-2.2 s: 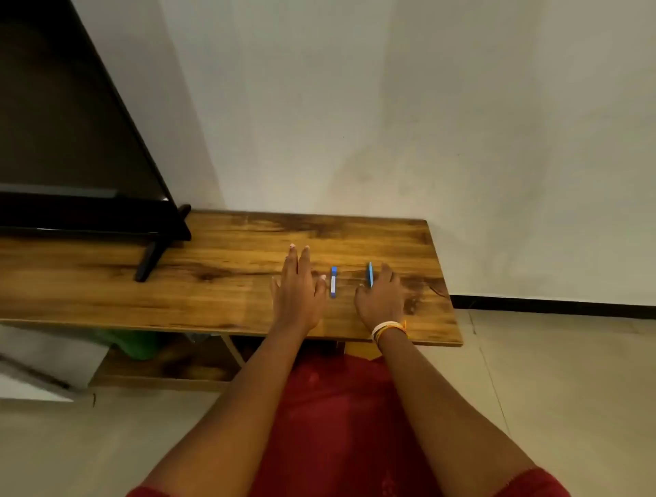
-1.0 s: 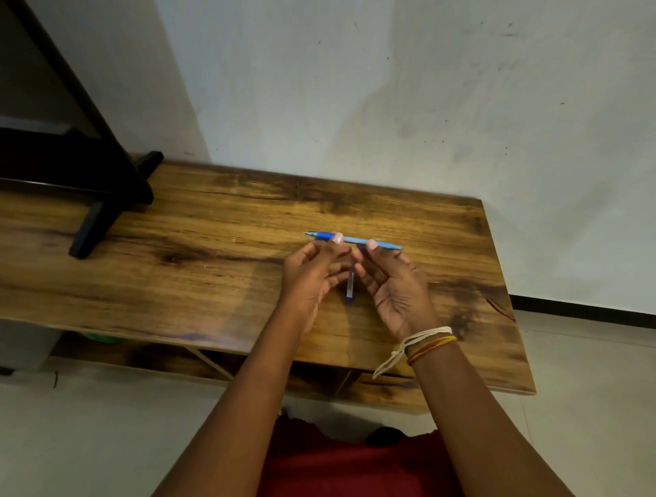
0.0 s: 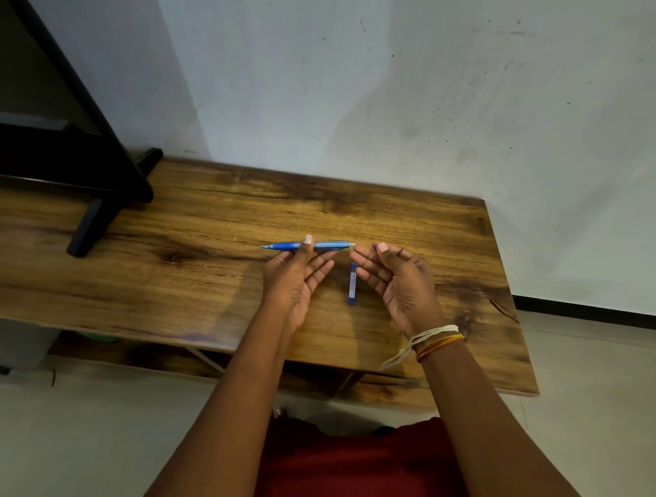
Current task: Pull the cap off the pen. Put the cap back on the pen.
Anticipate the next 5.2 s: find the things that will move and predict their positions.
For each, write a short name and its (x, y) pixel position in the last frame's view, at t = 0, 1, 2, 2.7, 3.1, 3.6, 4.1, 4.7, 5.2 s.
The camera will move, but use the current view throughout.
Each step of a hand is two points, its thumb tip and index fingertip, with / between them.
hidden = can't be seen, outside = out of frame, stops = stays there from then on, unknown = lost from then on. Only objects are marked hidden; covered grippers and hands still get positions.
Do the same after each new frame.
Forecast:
blue pen (mechanical pencil): (306, 246) (306, 245) (331, 251) (320, 249) (336, 249) (398, 245) (378, 250) stops
small lead refill case with white label: (353, 283) (353, 283) (353, 283) (353, 283) (353, 283) (353, 283) (359, 264) (334, 251) (325, 255)
small blue refill case cap: (354, 266) (354, 266) (354, 266) (354, 266) (354, 266) (354, 266) (368, 252) (355, 254) (357, 257)
tiny white eraser plug: (352, 245) (351, 250) (376, 255) (451, 265) hidden hidden hidden (449, 268) (449, 268)
left hand: (313, 237)/(319, 240) (312, 236)/(316, 241) (334, 241)/(339, 247) (324, 240)/(322, 244) (343, 238)/(340, 253) (365, 262)/(347, 270) (366, 264)/(352, 271) (336, 249)/(332, 244) (329, 245)/(345, 255)
right hand: (376, 244)/(369, 244) (362, 258)/(360, 250) (381, 254)/(379, 253) (455, 263)/(453, 260) (409, 246)/(407, 243) (401, 254)/(407, 251) (383, 252)/(398, 260) (360, 259)/(360, 249) (359, 258)/(358, 250)

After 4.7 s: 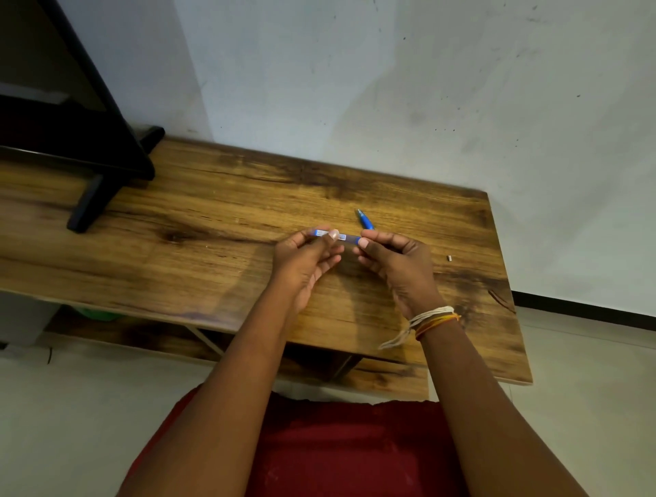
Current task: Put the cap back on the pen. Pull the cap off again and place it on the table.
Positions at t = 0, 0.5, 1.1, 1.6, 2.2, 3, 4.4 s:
small lead refill case with white label: (335, 236) (326, 239) (342, 238) (343, 236) (336, 232) (326, 251) (323, 245)
small blue refill case cap: (356, 240) (358, 242) (433, 271) stops
left hand: (337, 234)/(333, 229) (330, 230)/(346, 241) (349, 230)/(360, 241) (348, 229)/(352, 237) (340, 224)/(345, 235) (331, 238)/(309, 234) (384, 225)/(388, 225)
right hand: (361, 244)/(361, 235) (360, 244)/(359, 236) (438, 261)/(438, 265) (379, 244)/(365, 245) (368, 263)/(360, 248) (398, 247)/(398, 238) (425, 237)/(424, 230)

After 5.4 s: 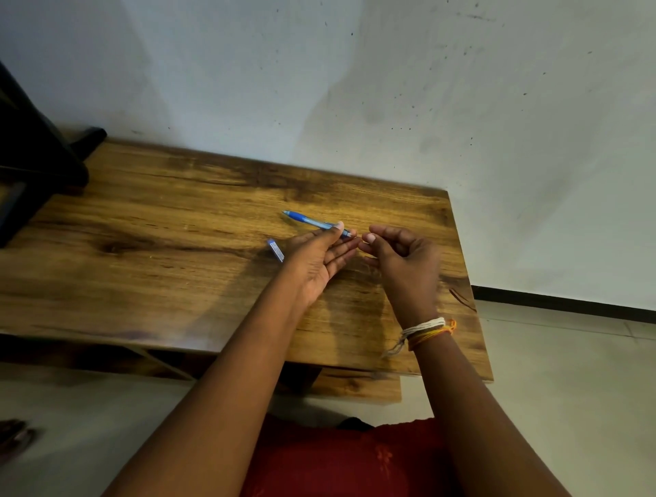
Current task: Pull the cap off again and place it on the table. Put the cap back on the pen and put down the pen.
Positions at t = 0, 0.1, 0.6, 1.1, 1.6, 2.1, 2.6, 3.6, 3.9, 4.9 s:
left hand: (344, 227)/(349, 228) (346, 227)/(350, 229) (353, 234)/(355, 233) (347, 230)/(348, 230) (349, 227)/(352, 230) (348, 230)/(354, 236) (352, 234)/(355, 240) (347, 229)/(353, 232) stops
right hand: (373, 237)/(371, 229) (372, 238)/(370, 229) (367, 229)/(366, 228) (379, 231)/(361, 232) (372, 231)/(364, 222) (421, 236)/(412, 230) (398, 250)/(400, 247) (366, 239)/(362, 232) stops

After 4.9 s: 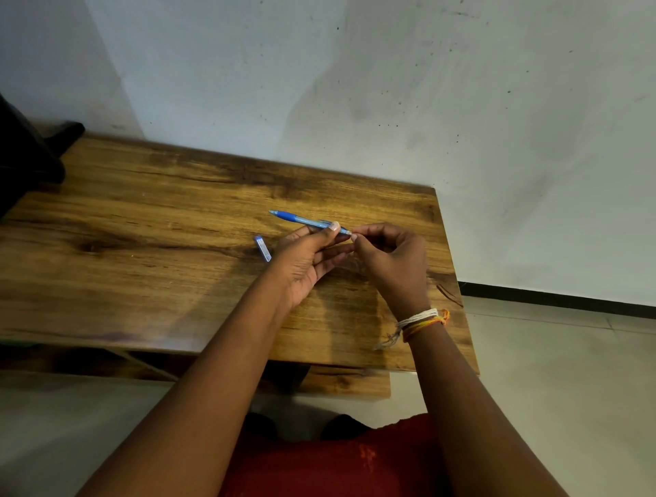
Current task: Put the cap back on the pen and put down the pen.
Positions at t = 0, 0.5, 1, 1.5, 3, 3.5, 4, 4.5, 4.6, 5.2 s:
blue pen (mechanical pencil): (311, 222) (311, 225) (311, 228) (310, 226) (301, 219) (294, 222) (299, 223) (307, 220) (308, 219) (318, 217)
translucent pen end cap: (368, 255) (368, 255) (368, 255) (368, 255) (368, 255) (368, 255) (360, 244) (350, 230) (351, 230) (359, 230)
tiny white eraser plug: (353, 235) (354, 233) (353, 232) (353, 231) (346, 225) (338, 227) (344, 230) hidden hidden hidden
right hand: (356, 235)/(352, 230) (358, 231)/(357, 227) (357, 233)/(356, 229) (359, 233)/(356, 229) (349, 230)/(346, 224) (385, 243)/(384, 241) (358, 235)/(358, 231) (355, 231)/(353, 222) (353, 231)/(354, 223) (354, 233)/(360, 225)

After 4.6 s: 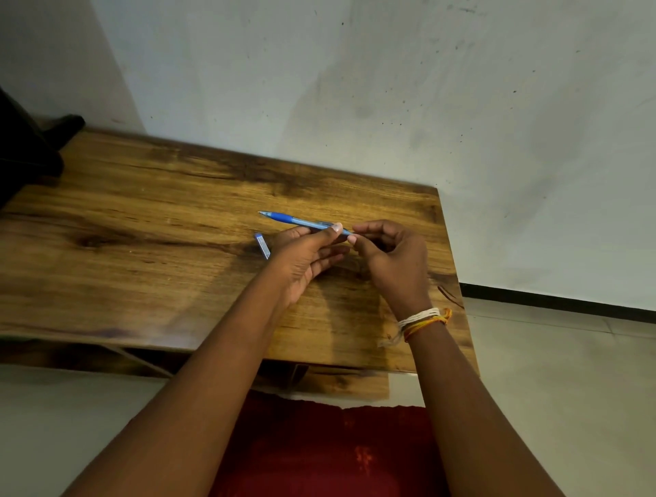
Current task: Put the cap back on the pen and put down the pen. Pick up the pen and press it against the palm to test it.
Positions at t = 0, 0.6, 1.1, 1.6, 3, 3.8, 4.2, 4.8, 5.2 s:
blue pen (mechanical pencil): (305, 222) (316, 221) (319, 226) (344, 225) (396, 232) (399, 230) (398, 233) (395, 236) (406, 234)
translucent pen end cap: (350, 234) (357, 234) (358, 243) (379, 217) (415, 198) (420, 191) (419, 193) (422, 194) (446, 198)
left hand: (340, 229)/(342, 229) (348, 230)/(353, 230) (350, 231)/(353, 237) (340, 218)/(354, 231) (326, 235)/(342, 265) (332, 237)/(349, 268) (334, 238)/(350, 269) (333, 239)/(357, 274) (335, 239)/(361, 277)
right hand: (352, 235)/(353, 227) (353, 237)/(358, 229) (391, 245)/(386, 234) (368, 221)/(368, 211) (417, 185)/(389, 227) (425, 178)/(385, 217) (424, 181)/(384, 218) (427, 182)/(397, 217) (451, 188)/(417, 216)

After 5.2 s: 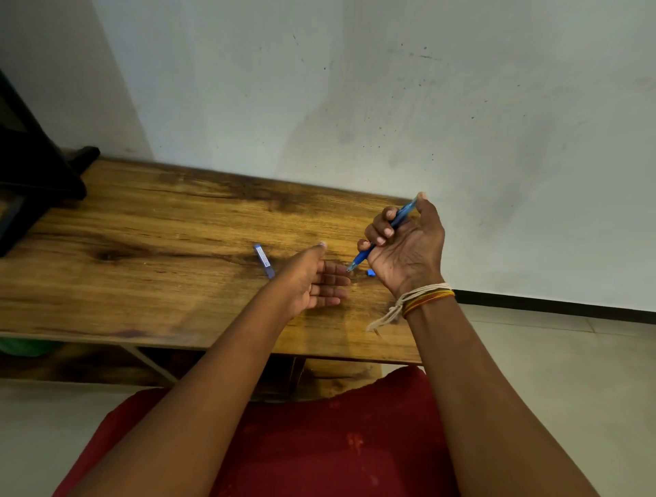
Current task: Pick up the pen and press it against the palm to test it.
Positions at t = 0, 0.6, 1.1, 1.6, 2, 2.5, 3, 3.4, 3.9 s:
blue pen (mechanical pencil): (383, 235) (385, 237) (381, 237) (374, 243) (378, 245) (382, 241) (387, 241) (392, 244) (393, 244)
translucent pen end cap: (414, 203) (416, 206) (409, 200) (395, 204) (400, 210) (409, 209) (418, 212) (428, 220) (430, 223)
left hand: (324, 243)/(348, 275) (330, 242)/(350, 273) (334, 242)/(352, 272) (360, 257)/(355, 264) (340, 244)/(349, 252) (331, 255)/(347, 265) (335, 252)/(352, 266) stops
right hand: (419, 195)/(391, 218) (422, 198)/(395, 221) (422, 187)/(383, 217) (403, 191)/(375, 221) (404, 195)/(386, 231) (414, 194)/(394, 228) (423, 199)/(404, 228) (432, 210)/(412, 231) (433, 214)/(417, 231)

